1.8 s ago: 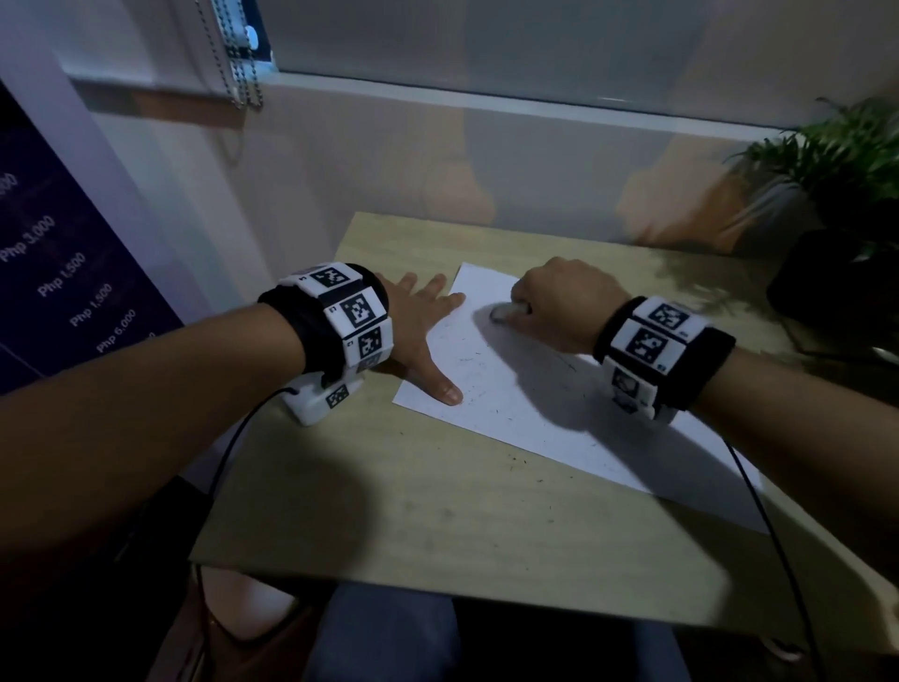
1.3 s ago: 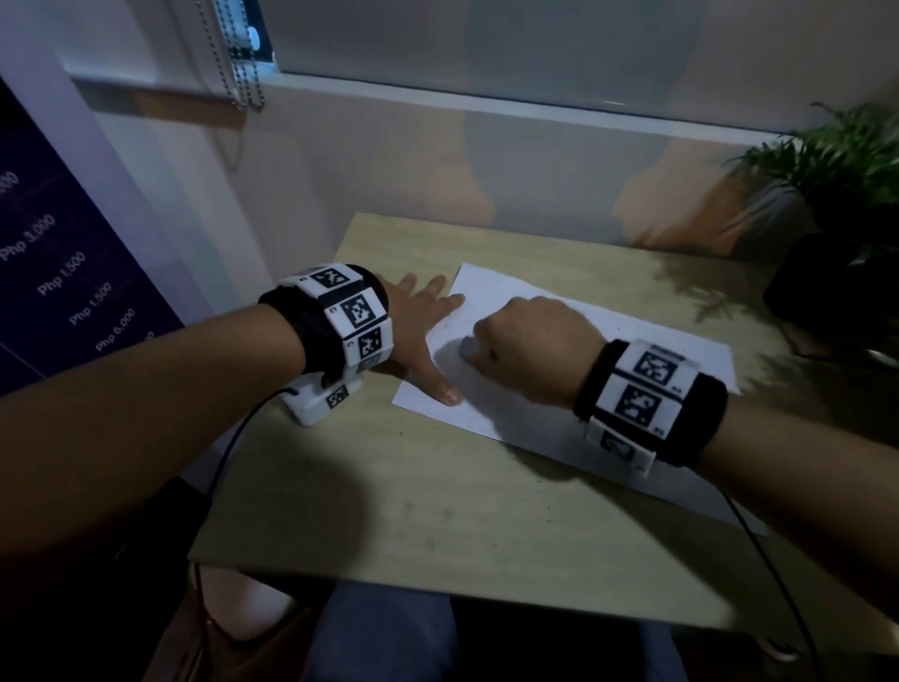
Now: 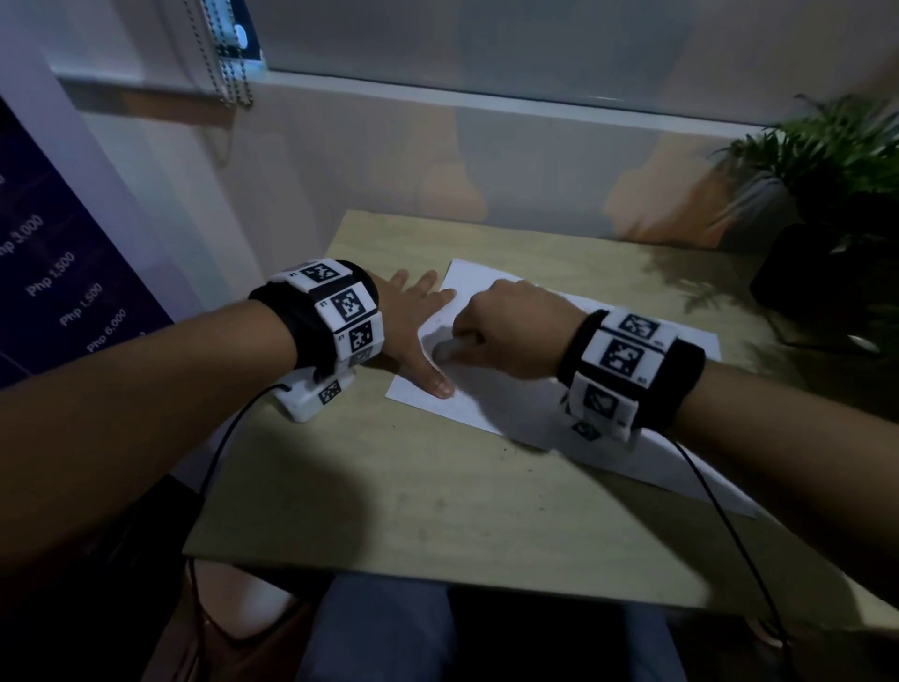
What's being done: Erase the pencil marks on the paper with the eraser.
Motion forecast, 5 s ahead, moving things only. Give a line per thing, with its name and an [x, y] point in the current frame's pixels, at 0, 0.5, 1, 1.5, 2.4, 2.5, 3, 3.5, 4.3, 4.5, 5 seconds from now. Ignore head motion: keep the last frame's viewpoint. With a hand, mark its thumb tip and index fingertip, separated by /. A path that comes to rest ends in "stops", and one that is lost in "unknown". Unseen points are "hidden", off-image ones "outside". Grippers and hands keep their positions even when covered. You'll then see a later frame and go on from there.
white sheet of paper: [558, 375] [561, 367] [566, 356] [559, 358] [559, 358] [559, 358] [559, 358] [557, 348] [548, 348] stops
white eraser: [451, 349] [491, 335] [462, 408] [461, 418] [478, 420] [491, 420] [551, 423] [505, 399] [549, 385] [509, 394] [565, 371]
left hand: [443, 395]/[453, 287] [459, 390]/[445, 288] [420, 403]/[442, 317] [420, 404]/[442, 316] [420, 404]/[441, 316] [420, 404]/[441, 317] [421, 406]/[443, 320] [443, 413]/[467, 344] [448, 420]/[484, 348] [445, 421]/[482, 349] [453, 421]/[478, 347]
right hand: [441, 343]/[492, 346] [477, 333]/[519, 340] [459, 399]/[457, 392] [457, 409]/[475, 417] [475, 410]/[465, 414] [487, 408]/[476, 414] [545, 412]/[537, 422] [504, 393]/[497, 393] [539, 404]/[537, 387] [504, 405]/[500, 397] [566, 381]/[551, 371]

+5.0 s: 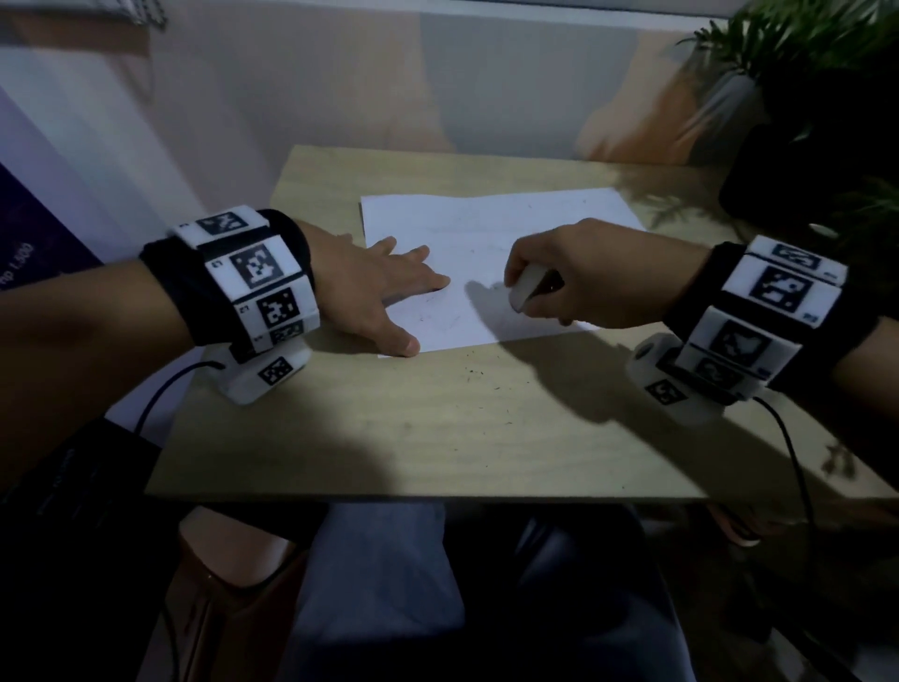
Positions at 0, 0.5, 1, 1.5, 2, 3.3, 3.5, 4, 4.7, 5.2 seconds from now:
white sheet of paper: [511, 266] [501, 270] [500, 271] [493, 272] [470, 270] [455, 275] [455, 275] [455, 275] [464, 266] [466, 270]
white eraser: [527, 287] [521, 310] [477, 329] [523, 322] [576, 288] [547, 301] [595, 269] [615, 250] [542, 304] [487, 414]
left hand: [417, 348]/[440, 275] [452, 350]/[488, 283] [445, 351]/[485, 299] [448, 353]/[482, 287] [463, 346]/[508, 279] [458, 338]/[509, 274] [458, 339]/[509, 273] [459, 339]/[510, 274] [450, 329]/[492, 258] [427, 356]/[479, 287]
right hand: [529, 296]/[514, 288] [510, 323]/[512, 310] [472, 335]/[481, 333] [519, 323]/[521, 324] [562, 291]/[576, 278] [551, 297]/[584, 306] [587, 265]/[621, 278] [614, 248]/[644, 261] [534, 307]/[528, 291] [484, 406]/[494, 413]

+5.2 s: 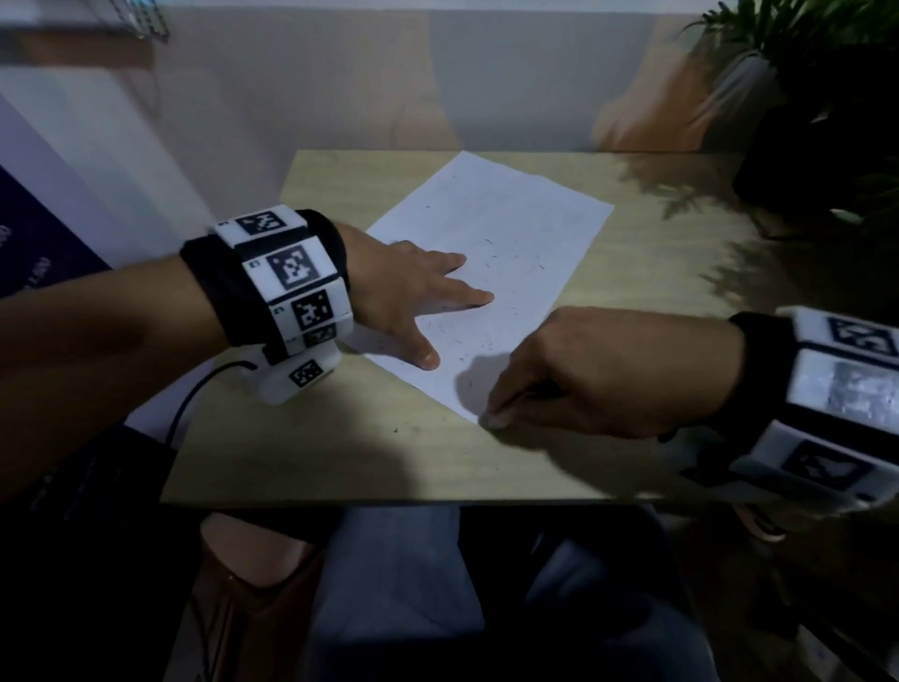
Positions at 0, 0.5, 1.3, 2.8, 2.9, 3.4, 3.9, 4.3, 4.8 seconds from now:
white sheet of paper: [472, 270] [471, 270] [465, 264] [465, 264] [465, 264] [454, 258] [447, 251] [458, 269] [459, 269]
white eraser: [496, 418] [467, 404] [429, 377] [481, 375] [502, 375] [454, 338] [520, 331] [497, 318] [515, 368]
left hand: [434, 359]/[486, 287] [435, 362]/[481, 286] [401, 341]/[453, 280] [404, 334]/[453, 272] [407, 335]/[452, 269] [391, 348]/[457, 292] [403, 335]/[452, 274] [416, 373]/[482, 297] [424, 356]/[468, 280]
right hand: [493, 410]/[503, 415] [454, 382]/[452, 400] [424, 367]/[430, 379] [474, 363]/[471, 374] [486, 361]/[482, 373] [452, 330]/[444, 338] [513, 319]/[505, 328] [489, 321]/[474, 307] [508, 352]/[502, 362]

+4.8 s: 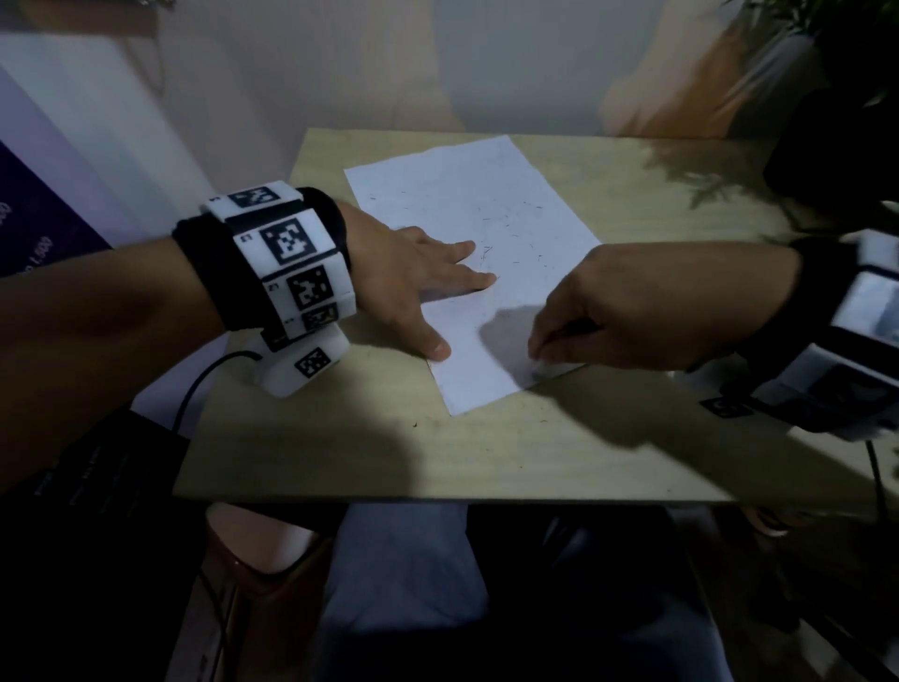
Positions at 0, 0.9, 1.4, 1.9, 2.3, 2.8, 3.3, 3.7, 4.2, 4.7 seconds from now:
white eraser: [541, 363] [469, 402] [497, 410] [500, 410] [490, 403] [481, 389] [448, 333] [444, 331] [476, 377] [522, 404]
left hand: [443, 348]/[488, 269] [432, 323]/[488, 268] [436, 318]/[486, 264] [434, 322]/[487, 268] [435, 322]/[487, 269] [436, 322]/[487, 267] [439, 331]/[485, 281] [435, 330]/[481, 279] [435, 322]/[489, 269] [438, 321]/[490, 262]
right hand: [535, 345]/[527, 356] [461, 386]/[482, 398] [496, 400]/[481, 409] [508, 410]/[479, 409] [502, 404]/[467, 404] [487, 380]/[456, 381] [453, 332]/[433, 338] [447, 333]/[428, 336] [489, 375]/[464, 374] [523, 396]/[499, 399]

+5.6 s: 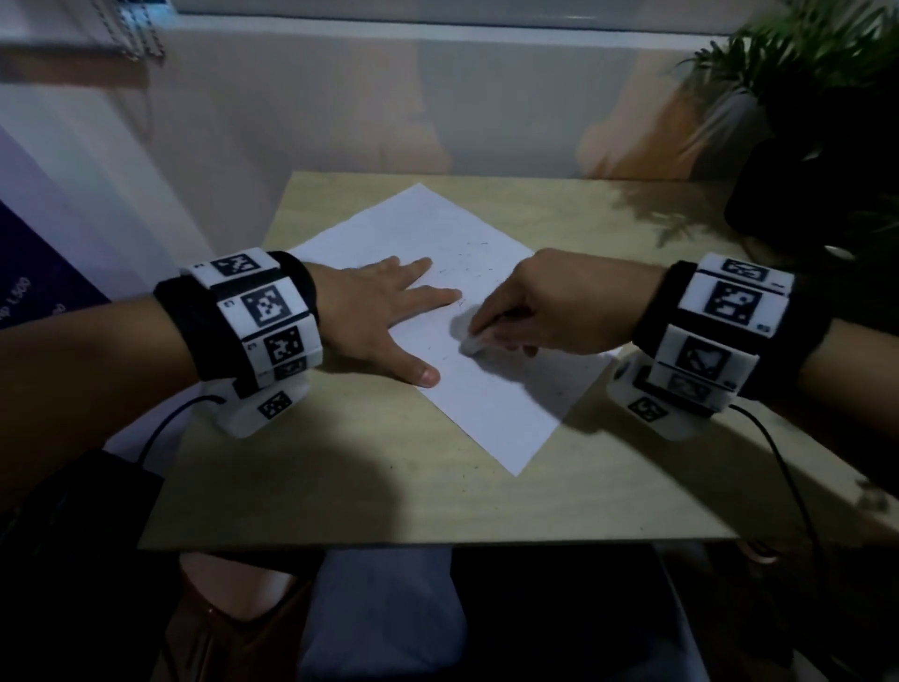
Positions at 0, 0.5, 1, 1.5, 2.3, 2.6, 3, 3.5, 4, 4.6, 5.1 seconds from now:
white eraser: [478, 342] [492, 384] [518, 345] [485, 321] [429, 335] [408, 338] [397, 331] [418, 297] [427, 347] [457, 333] [522, 318]
left hand: [433, 381]/[455, 289] [432, 383]/[456, 291] [431, 383]/[455, 291] [426, 384]/[418, 266] [425, 383]/[417, 267] [426, 387]/[421, 273] [423, 388]/[428, 277] [424, 387]/[421, 272] [425, 385]/[417, 268] [424, 384]/[417, 266] [380, 342]/[401, 275]
right hand: [479, 339]/[471, 343] [499, 380]/[474, 379] [518, 340]/[496, 340] [487, 330]/[484, 311] [416, 336]/[473, 332] [406, 330]/[443, 331] [396, 329]/[423, 328] [414, 295]/[448, 302] [419, 351]/[468, 346] [452, 335]/[494, 329] [511, 326]/[522, 313]

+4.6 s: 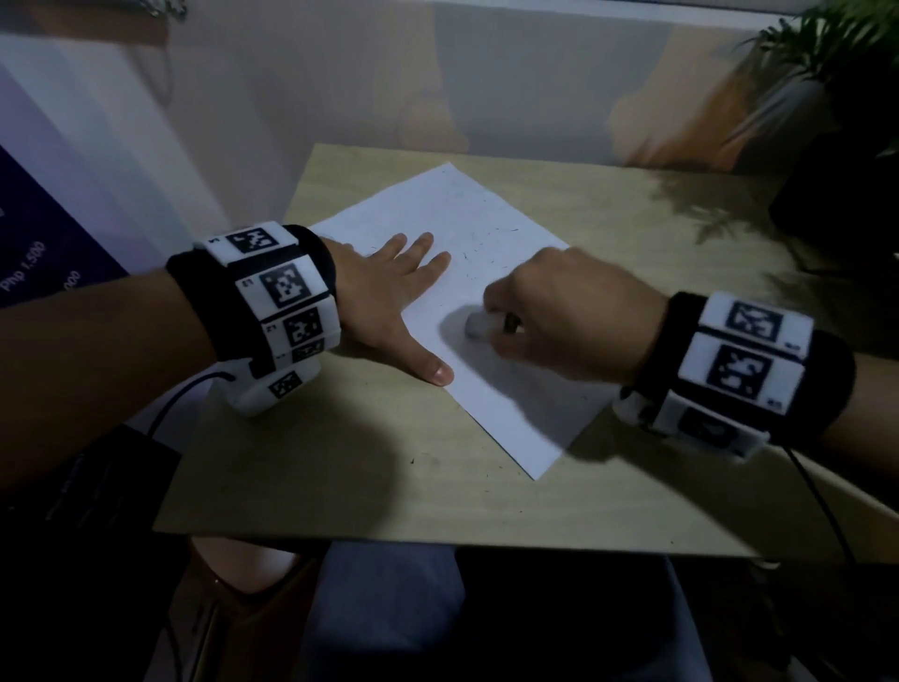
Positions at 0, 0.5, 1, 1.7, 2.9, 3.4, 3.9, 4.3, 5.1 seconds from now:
white sheet of paper: [478, 298] [499, 297] [500, 294] [501, 296] [501, 296] [501, 296] [476, 278] [494, 294] [495, 295]
white eraser: [486, 325] [555, 312] [434, 318] [459, 351] [434, 315] [479, 340] [571, 319] [564, 339] [504, 398]
left hand: [448, 377]/[443, 251] [403, 330]/[426, 259] [397, 304]/[449, 265] [395, 302]/[446, 261] [396, 304]/[444, 265] [399, 303]/[448, 263] [402, 326]/[451, 289] [465, 373]/[508, 295] [455, 407]/[509, 296]
right hand: [481, 327]/[526, 324] [543, 320]/[555, 307] [439, 299]/[434, 313] [456, 330]/[454, 348] [431, 304]/[435, 304] [477, 332]/[480, 340] [583, 302]/[572, 300] [563, 330]/[563, 322] [504, 402]/[535, 417]

